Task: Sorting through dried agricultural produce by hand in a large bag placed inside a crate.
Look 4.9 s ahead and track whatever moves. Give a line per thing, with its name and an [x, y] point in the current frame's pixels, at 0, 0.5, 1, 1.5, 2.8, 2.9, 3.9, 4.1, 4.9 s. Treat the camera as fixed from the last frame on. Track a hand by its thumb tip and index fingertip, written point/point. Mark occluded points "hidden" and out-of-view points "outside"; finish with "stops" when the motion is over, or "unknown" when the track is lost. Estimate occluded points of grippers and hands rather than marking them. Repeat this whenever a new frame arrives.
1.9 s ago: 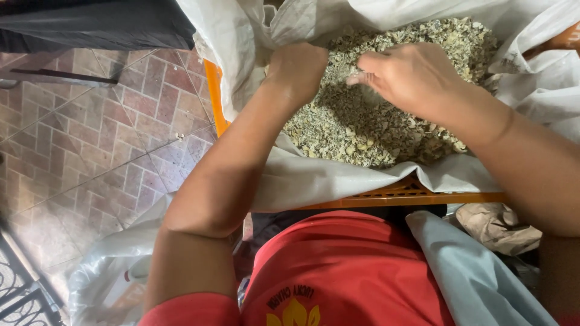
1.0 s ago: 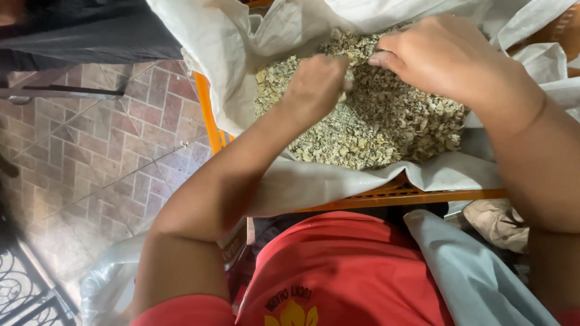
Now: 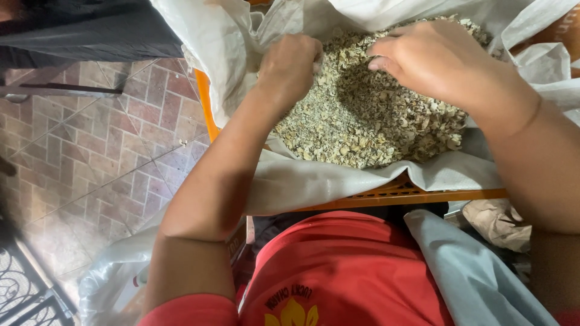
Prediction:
pile of dried pale green flakes: [370, 101] [373, 85] [370, 101] [370, 101] [370, 101] [370, 101] [364, 103] [373, 91] [365, 104]
left hand: [308, 67]/[314, 74] [299, 60]/[319, 62] [322, 46]/[326, 44] [333, 64]/[329, 54] [320, 52]/[319, 56] [319, 52]/[315, 55] [304, 47]/[310, 56] [305, 51]/[312, 62] [325, 87]/[317, 76]
right hand: [380, 63]/[385, 66] [352, 119]/[332, 111] [348, 35]/[340, 47] [350, 56]/[337, 44] [348, 60]/[343, 53] [348, 53]/[345, 52] [352, 68]/[337, 71] [362, 104]/[334, 108] [353, 59]/[358, 58]

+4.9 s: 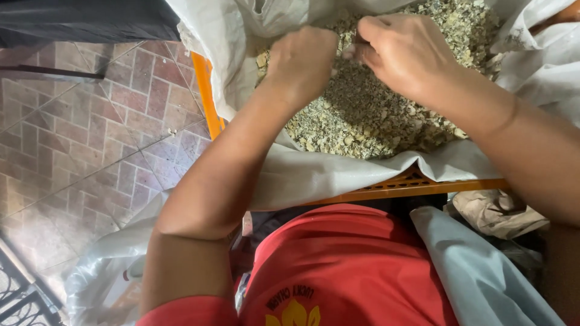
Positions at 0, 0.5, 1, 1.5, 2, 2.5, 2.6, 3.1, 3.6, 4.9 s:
pile of dried pale green flakes: [373, 92] [371, 73] [376, 86] [375, 87] [375, 88] [386, 72] [387, 73] [376, 91] stops
left hand: [330, 74]/[322, 62] [350, 102]/[354, 88] [332, 53]/[343, 57] [340, 55]/[336, 48] [340, 54]/[334, 50] [326, 59]/[317, 59] [328, 59]/[315, 61] [333, 56]/[314, 61] [329, 42]/[322, 41] [331, 46]/[328, 45]
right hand: [363, 44]/[368, 43] [400, 69]/[378, 72] [394, 38]/[373, 41] [389, 48]/[366, 51] [381, 51]/[363, 59] [362, 107]/[350, 103] [367, 95]/[355, 94] [348, 66]/[364, 63] [364, 43]/[361, 51] [355, 45]/[371, 63]

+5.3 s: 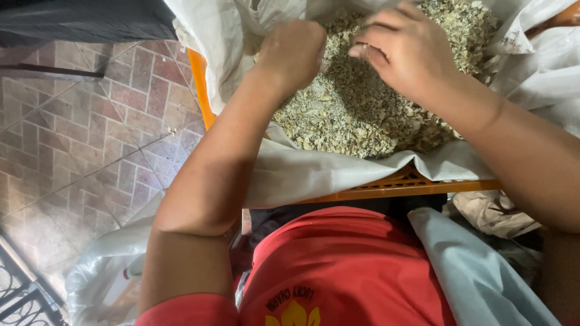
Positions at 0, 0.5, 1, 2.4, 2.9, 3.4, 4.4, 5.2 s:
pile of dried pale green flakes: [373, 86] [368, 74] [373, 84] [375, 71] [376, 81] [375, 85] [375, 67] [373, 85]
left hand: [309, 51]/[308, 60] [309, 97]/[306, 80] [336, 50]/[319, 55] [300, 73]/[306, 84] [307, 65]/[315, 73] [300, 50]/[318, 58] [334, 118]/[350, 78] [284, 70]/[297, 66]
right hand: [351, 53]/[358, 42] [352, 112]/[337, 106] [363, 36]/[368, 44] [363, 99]/[338, 102] [375, 77]/[352, 76] [373, 48]/[363, 51] [388, 117]/[369, 96] [419, 56]/[414, 58]

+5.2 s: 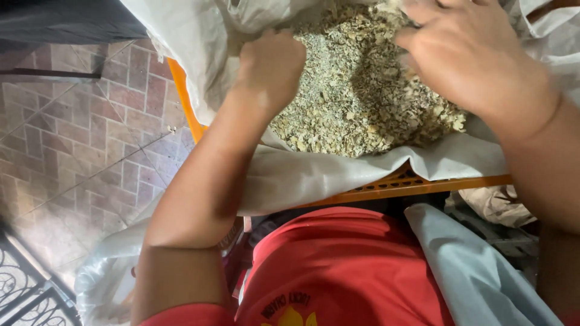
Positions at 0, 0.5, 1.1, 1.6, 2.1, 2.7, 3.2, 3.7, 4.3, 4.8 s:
pile of dried pale green flakes: [367, 80] [367, 66] [368, 78] [367, 77] [366, 77] [381, 62] [374, 74] [365, 84] [376, 69] [371, 85]
left hand: [274, 67]/[287, 61] [313, 93]/[329, 67] [314, 48]/[298, 51] [299, 51]/[294, 49] [269, 48]/[291, 50] [283, 47]/[300, 48] [287, 54]/[299, 48] [312, 52]/[297, 44] [313, 49]/[294, 41] [306, 47]/[300, 42]
right hand: [414, 47]/[408, 49] [370, 107]/[354, 110] [382, 24]/[422, 37] [413, 13]/[402, 11] [400, 19]/[407, 27] [339, 93]/[312, 85] [347, 67]/[337, 77] [356, 42]/[350, 39] [354, 112]/[320, 85] [348, 62]/[339, 71]

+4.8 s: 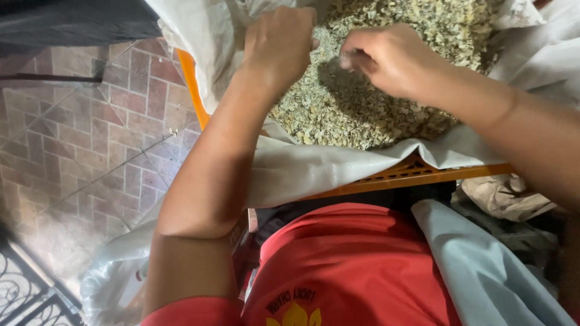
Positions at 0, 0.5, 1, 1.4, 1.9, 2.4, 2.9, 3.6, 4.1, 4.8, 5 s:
pile of dried pale green flakes: [376, 77] [376, 82] [374, 79] [374, 77] [373, 76] [370, 75] [372, 77] [372, 77] [373, 60] [369, 73] [369, 72]
left hand: [310, 42]/[304, 38] [308, 40]/[301, 42] [315, 41]/[297, 42] [315, 40]/[299, 40] [317, 44]/[301, 41] [317, 45]/[299, 44] [317, 45]/[301, 43] [318, 48]/[299, 46] [310, 101]/[317, 100] [325, 47]/[307, 48] [283, 47]/[305, 46]
right hand: [353, 55]/[344, 64] [351, 62]/[351, 67] [349, 45]/[351, 61] [361, 31]/[353, 27] [375, 53]/[350, 59] [375, 48]/[349, 55] [381, 23]/[359, 33] [353, 35]/[365, 39] [361, 97]/[346, 88] [349, 36]/[371, 35] [376, 24]/[360, 27]

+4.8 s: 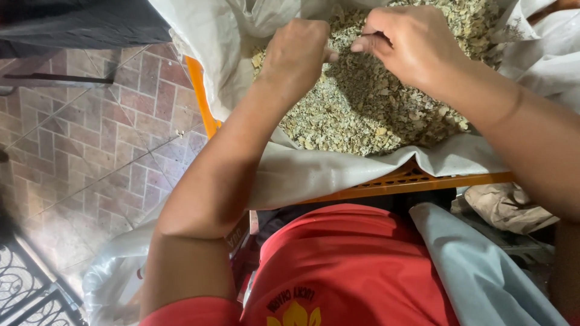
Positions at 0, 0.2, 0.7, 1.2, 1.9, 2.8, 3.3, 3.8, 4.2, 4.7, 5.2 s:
pile of dried pale green flakes: [372, 81] [371, 80] [376, 78] [381, 72] [379, 71] [372, 81] [380, 80] [379, 84] [383, 85] [375, 82] [367, 84]
left hand: [330, 56]/[312, 56] [289, 55]/[310, 54] [335, 44]/[311, 37] [334, 47]/[313, 44] [311, 74]/[334, 46] [301, 59]/[307, 67] [328, 62]/[314, 43] [326, 53]/[308, 49] [320, 31]/[334, 6] [318, 86]/[334, 86] [317, 50]/[325, 52]
right hand: [352, 46]/[373, 46] [379, 36]/[363, 38] [369, 68]/[353, 80] [344, 171]/[323, 166] [348, 123]/[333, 115] [443, 17]/[427, 11] [420, 11]/[413, 24] [385, 31]/[431, 64] [360, 53]/[348, 44] [407, 59]/[360, 63] [447, 28]/[416, 12]

